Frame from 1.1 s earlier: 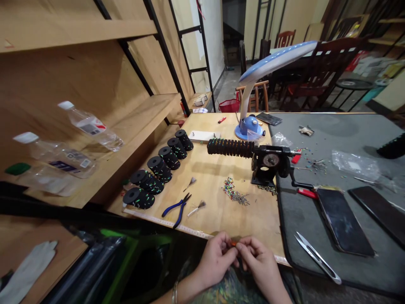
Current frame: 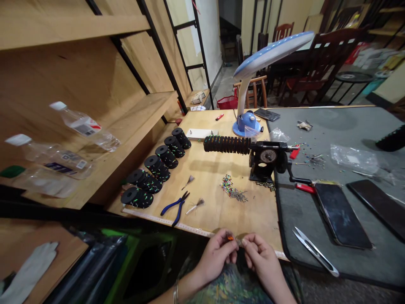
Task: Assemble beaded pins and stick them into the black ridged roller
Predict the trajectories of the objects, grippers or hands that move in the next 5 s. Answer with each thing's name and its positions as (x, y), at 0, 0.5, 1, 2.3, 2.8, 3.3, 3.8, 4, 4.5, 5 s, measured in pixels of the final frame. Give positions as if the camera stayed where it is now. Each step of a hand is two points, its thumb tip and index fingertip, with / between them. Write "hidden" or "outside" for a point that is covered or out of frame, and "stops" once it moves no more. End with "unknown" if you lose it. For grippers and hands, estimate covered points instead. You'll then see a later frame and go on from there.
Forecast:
right hand: (243, 238)/(242, 246) (243, 239)/(242, 247) (239, 242)/(238, 247) (247, 242)/(246, 250) (239, 244)/(241, 258) (240, 243)/(243, 255) (242, 244)/(245, 258) (241, 245)/(243, 258) (241, 243)/(245, 256) (241, 241)/(240, 242)

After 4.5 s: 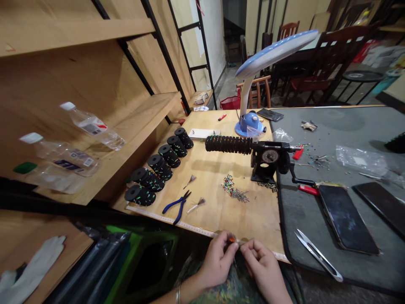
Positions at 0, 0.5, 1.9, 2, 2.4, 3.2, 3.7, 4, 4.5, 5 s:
wire bundle with orange beads: (232, 240) (235, 244) (226, 238) (225, 236) (209, 224) (222, 245) (222, 237) (225, 239) (216, 220) (209, 205)
left hand: (238, 242)/(237, 246) (238, 247)/(238, 251) (234, 239)/(234, 241) (233, 236)/(233, 240) (219, 225)/(221, 224) (243, 250)/(241, 250) (237, 237)/(238, 244) (236, 239)/(239, 245) (211, 208)/(213, 200) (196, 201)/(200, 195)
right hand: (241, 243)/(246, 257) (241, 241)/(241, 242) (241, 252)/(245, 262) (242, 254)/(247, 264) (250, 252)/(256, 263) (249, 257)/(247, 263) (249, 249)/(245, 233) (235, 242)/(234, 243) (243, 231)/(244, 241) unknown

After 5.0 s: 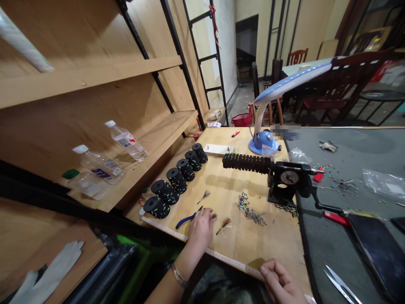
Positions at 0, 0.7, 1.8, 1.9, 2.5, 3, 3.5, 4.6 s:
left hand: (210, 219)/(214, 213) (253, 269)/(244, 273) (259, 276)/(249, 274) (259, 277)/(251, 271) (255, 270)/(250, 277) (254, 269)/(248, 276) stops

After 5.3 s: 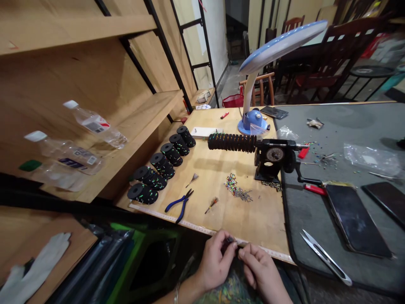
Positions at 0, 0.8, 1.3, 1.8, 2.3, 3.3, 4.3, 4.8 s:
wire bundle with white stem: (232, 244) (233, 245) (234, 252) (231, 258) (232, 262) (223, 235) (224, 262) (227, 243)
left hand: (233, 243)/(234, 246) (236, 247)/(236, 251) (239, 257)/(237, 258) (247, 272)/(238, 259) (242, 262)/(239, 262) (226, 234)/(228, 238) (243, 247)/(240, 252) (241, 242)/(241, 248)
right hand: (241, 246)/(243, 261) (241, 245)/(242, 255) (241, 249)/(243, 259) (246, 248)/(246, 257) (245, 251)/(246, 260) (245, 266)/(249, 274) (249, 268)/(245, 272) (250, 244)/(244, 228)

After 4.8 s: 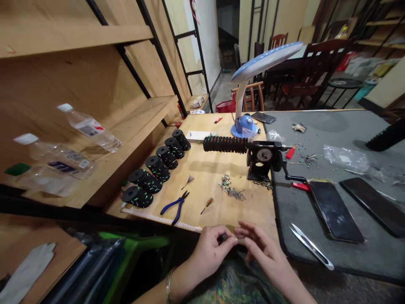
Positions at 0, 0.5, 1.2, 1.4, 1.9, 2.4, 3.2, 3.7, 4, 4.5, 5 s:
wire bundle with white stem: (222, 240) (211, 216) (200, 193) stops
left hand: (236, 238)/(236, 244) (208, 204)/(211, 204) (248, 201)/(249, 203) (252, 195)/(253, 197) (251, 214)/(249, 216) (235, 226)/(229, 227) (234, 225)/(228, 226) (234, 225)/(228, 226) (234, 225)/(228, 227) (232, 228)/(230, 230) (237, 228)/(234, 232)
right hand: (244, 238)/(239, 225) (241, 232)/(243, 242) (258, 229)/(256, 237) (266, 234)/(262, 243) (263, 235)/(260, 245) (237, 232)/(234, 242) (235, 231)/(233, 241) (235, 230)/(233, 240) (235, 229)/(234, 240) (236, 228)/(235, 236) (237, 229)/(237, 238)

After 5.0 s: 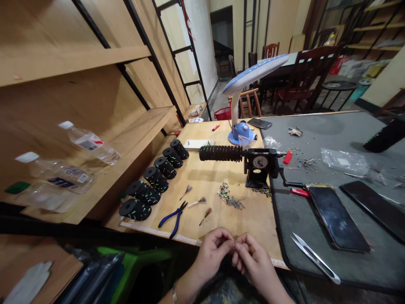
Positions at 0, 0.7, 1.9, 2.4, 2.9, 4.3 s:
wire bundle with white stem: (198, 202) (198, 202) (198, 202) (198, 202) (198, 202) (221, 276)
left hand: (235, 239)/(232, 244) (202, 222)/(201, 229) (212, 259)/(214, 268) (209, 239)/(211, 248) (210, 238)/(213, 245) (227, 264)/(221, 269)
right hand: (235, 241)/(236, 250) (235, 235)/(230, 239) (221, 270)/(218, 269) (234, 241)/(231, 234) (215, 248)/(217, 259) (226, 264)/(230, 273)

